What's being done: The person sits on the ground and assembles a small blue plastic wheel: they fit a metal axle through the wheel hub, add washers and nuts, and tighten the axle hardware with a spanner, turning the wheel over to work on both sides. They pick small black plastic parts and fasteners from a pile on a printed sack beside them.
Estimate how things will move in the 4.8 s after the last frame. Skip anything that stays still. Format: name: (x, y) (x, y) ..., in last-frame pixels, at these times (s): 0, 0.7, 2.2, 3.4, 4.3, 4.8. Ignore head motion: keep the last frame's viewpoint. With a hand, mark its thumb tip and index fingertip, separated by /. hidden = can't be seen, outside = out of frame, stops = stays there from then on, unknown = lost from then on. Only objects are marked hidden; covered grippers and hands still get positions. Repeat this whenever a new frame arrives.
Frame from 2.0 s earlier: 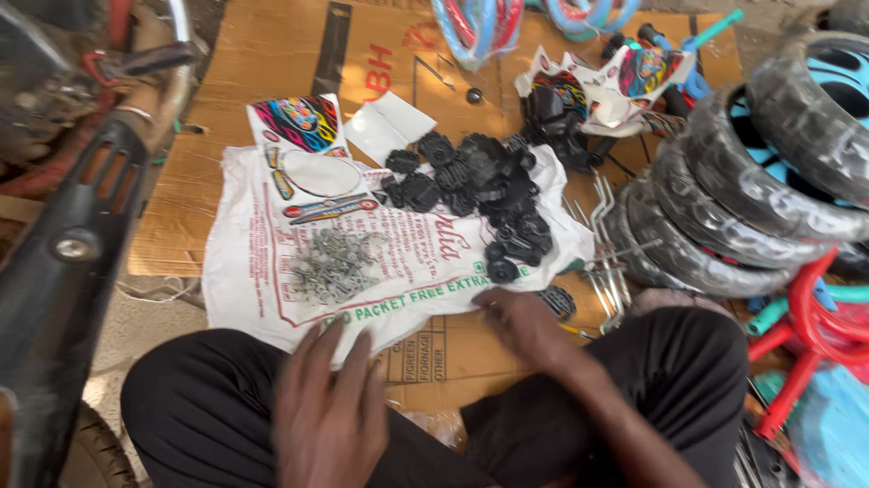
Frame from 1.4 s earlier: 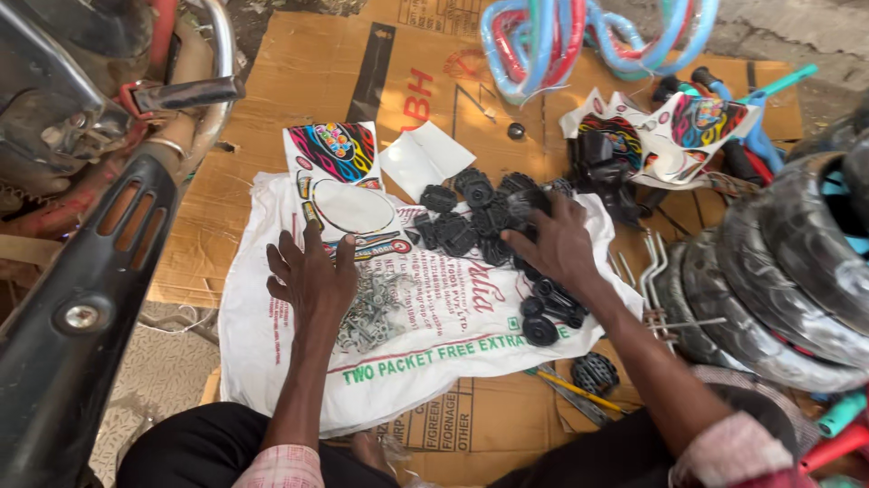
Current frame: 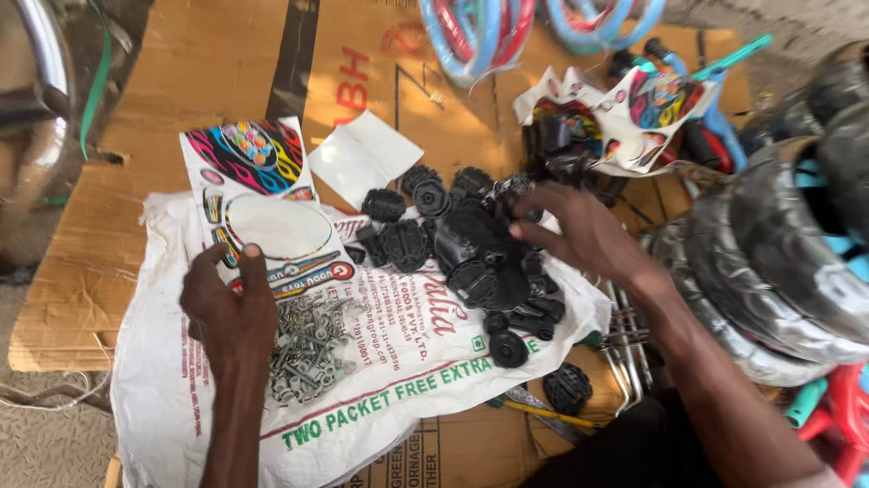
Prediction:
blue-spoked plastic wheel with black tyre: (849, 169) outside (362, 220) (378, 243) stops
bent metal crank axle: hidden hidden (617, 280) (412, 255) (416, 244) (419, 238)
pinkish-grey checked cloth: (718, 389) (718, 389) hidden (516, 264) (708, 385) (708, 385)
left hand: (257, 254)/(223, 250) (257, 260)/(234, 251) (325, 258)/(327, 260) (415, 262)/(396, 244) (402, 269)/(413, 217) (338, 238)/(284, 191)
right hand: (525, 226)/(531, 210) (829, 256)/outside (619, 333)/(668, 303) (484, 321)/(479, 274) (672, 331)/(616, 293) (531, 347)/(493, 310)

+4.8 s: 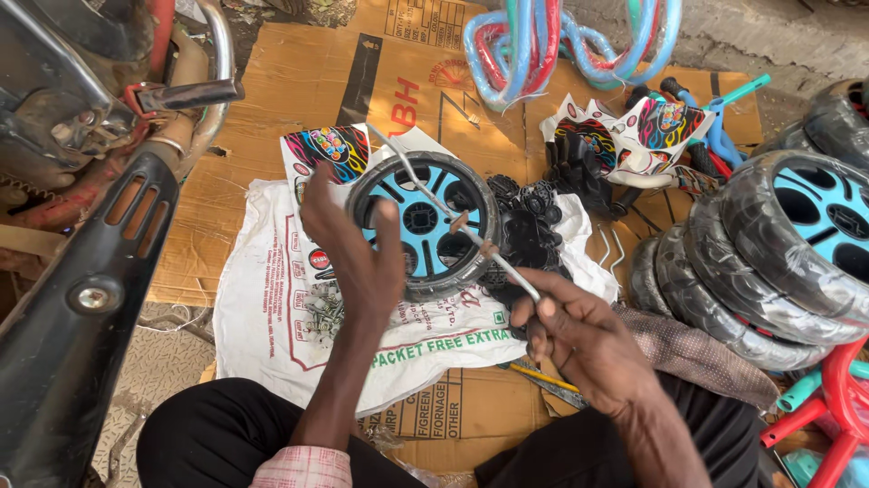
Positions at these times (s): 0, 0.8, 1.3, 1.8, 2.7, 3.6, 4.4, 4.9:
bent metal crank axle: (455, 217) (423, 254) (421, 249) stops
small metal nut: (487, 248) (447, 282) (446, 278) (445, 275) (444, 272) (448, 276) (446, 283) (456, 287)
square metal washer: (460, 221) (440, 243) (429, 254) (426, 253) hidden hidden hidden hidden
left hand: (398, 207)/(363, 172) (419, 224)/(417, 218) (414, 222)/(411, 221) (411, 218)/(409, 219) (406, 215)/(402, 212) (412, 219)/(411, 214) (407, 218)/(405, 220) (407, 217)/(405, 220)
right hand: (538, 304)/(510, 279) (468, 316)/(461, 281) (466, 308)/(455, 280) (464, 310)/(452, 277) (459, 303)/(450, 278) (447, 274)/(439, 277) (442, 282)/(445, 282) (432, 282)/(442, 274)

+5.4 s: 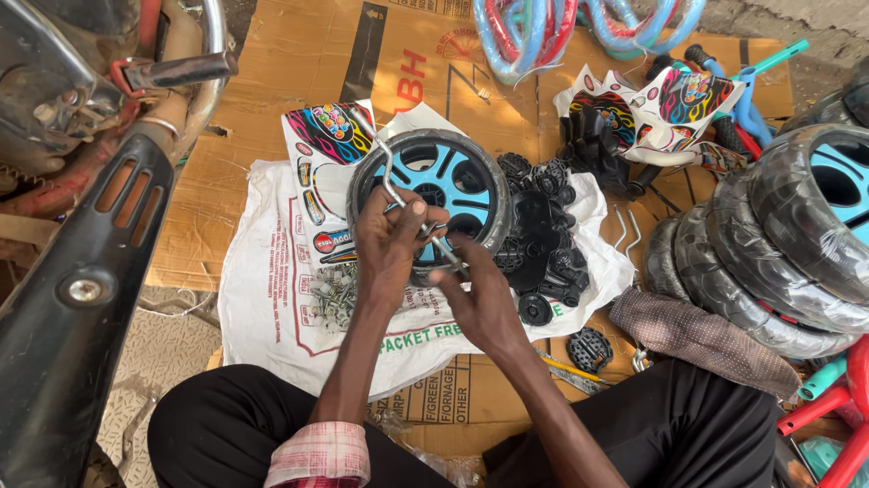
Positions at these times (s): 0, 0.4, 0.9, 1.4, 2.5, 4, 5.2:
bent metal crank axle: (425, 229) (433, 232) (421, 225) (419, 228) (401, 223) stops
small metal nut: (462, 267) (463, 273) (465, 280) (468, 288) (449, 301) hidden hidden
left hand: (420, 202)/(419, 204) (431, 207)/(426, 208) (421, 201)/(418, 202) (409, 194)/(407, 194) (393, 191)/(393, 191) stops
right hand: (437, 272)/(452, 257) (451, 274)/(467, 265) (459, 270)/(454, 264) (467, 274)/(452, 275) (445, 293)/(438, 285) (458, 272)/(445, 278) (441, 304)/(451, 307)

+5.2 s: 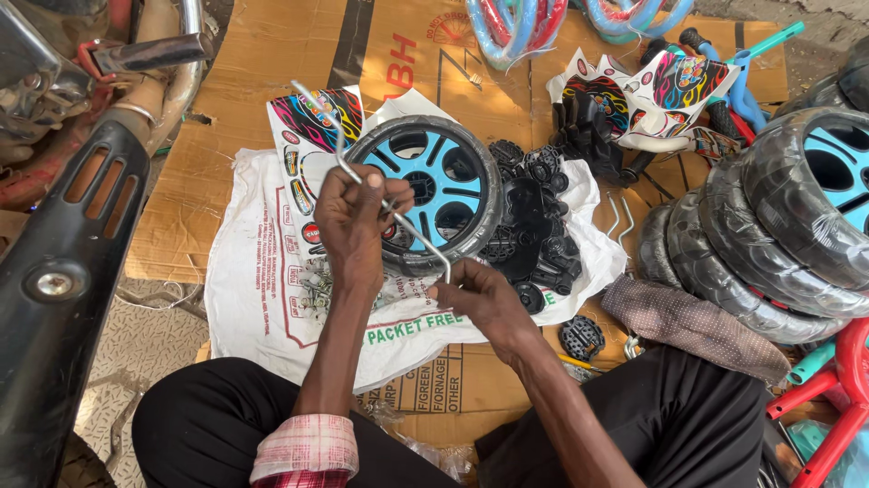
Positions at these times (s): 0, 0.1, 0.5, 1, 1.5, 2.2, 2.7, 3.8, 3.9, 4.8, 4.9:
blue-spoked plastic wheel with black tyre: (421, 192) (421, 192) (421, 192) (421, 192) (421, 192) (421, 192) (421, 192) (421, 192) (418, 193) (466, 201) (465, 204)
bent metal crank axle: (390, 210) (385, 207) (382, 205) (366, 214) (351, 200) (462, 194) (452, 199) (516, 263) (497, 271) (498, 260) (473, 250)
left hand: (377, 175)/(378, 177) (369, 173)/(370, 175) (365, 173)/(360, 173) (337, 173)/(338, 180) (310, 160)/(303, 169) (493, 187)/(477, 194) (469, 167)/(461, 170) (389, 200)/(362, 178) (379, 192)/(331, 191) (424, 215)/(386, 157) (415, 206)/(382, 156)
right hand: (432, 294)/(442, 297) (432, 288)/(437, 292) (448, 278)/(462, 275) (454, 268)/(450, 291) (515, 285)/(517, 287) (511, 263)/(476, 281) (498, 275)/(473, 277) (544, 328)/(531, 331) (535, 333)/(522, 337) (512, 292)/(490, 300) (477, 285)/(479, 290)

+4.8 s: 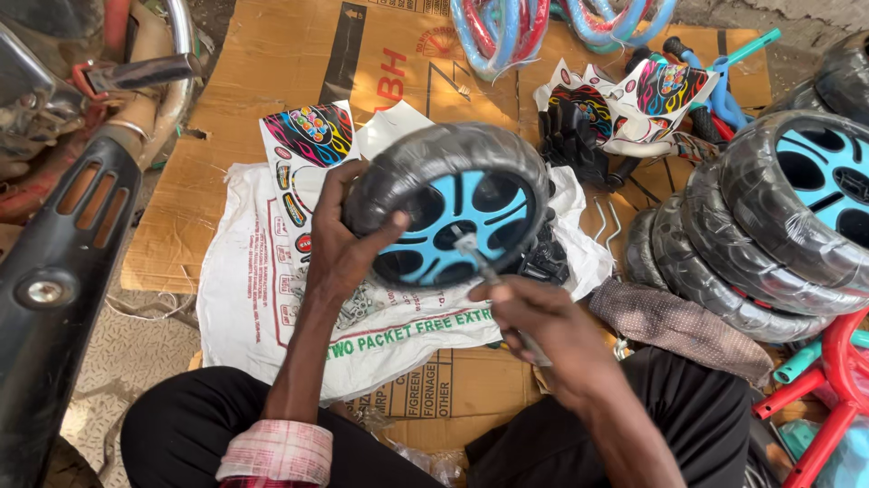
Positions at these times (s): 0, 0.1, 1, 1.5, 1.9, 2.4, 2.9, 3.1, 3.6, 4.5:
blue-spoked plastic wheel with black tyre: (448, 207) (447, 210) (436, 213) (478, 188) (460, 219) (408, 207) (439, 218) (425, 214) (415, 211) (417, 210)
bent metal crank axle: (482, 264) (458, 255) (452, 248) (456, 163) (437, 186) (413, 184) (446, 204) (430, 192) (418, 190) (421, 188)
square metal washer: hidden hidden hidden hidden hidden hidden (536, 145) (500, 120) (441, 92) hidden
left hand: (408, 222)/(371, 166) (399, 213)/(368, 165) (411, 219)/(375, 165) (503, 279)/(483, 124) (457, 125)/(467, 126) (430, 154)/(424, 155) (450, 203)/(455, 193) (453, 201)/(443, 196) (435, 197)/(426, 184) (440, 196)/(431, 181)
right hand: (495, 295)/(476, 304) (462, 289)/(465, 295) (466, 278)/(463, 277) (476, 237)/(469, 235) (452, 246)/(448, 242) (484, 268)/(478, 256) (554, 155)/(548, 147) (523, 119)/(514, 112) (464, 94)/(461, 84) (460, 96)/(454, 84)

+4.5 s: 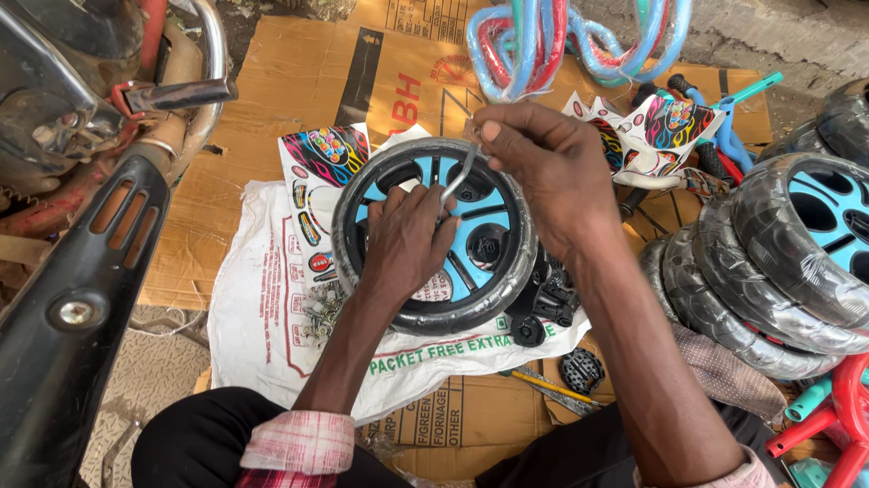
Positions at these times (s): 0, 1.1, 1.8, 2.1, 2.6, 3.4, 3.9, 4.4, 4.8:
small metal nut: (478, 131) (471, 126) (482, 119) (477, 129) (477, 136) (474, 146) (463, 162) (450, 170) (436, 186)
right hand: (487, 130)/(481, 118) (494, 113)/(487, 97) (479, 132)/(479, 110) (476, 137)/(473, 117) (462, 157)/(486, 133) (462, 147)/(478, 142) (452, 177)/(457, 156) (450, 178)/(455, 162) (445, 191)/(443, 170)

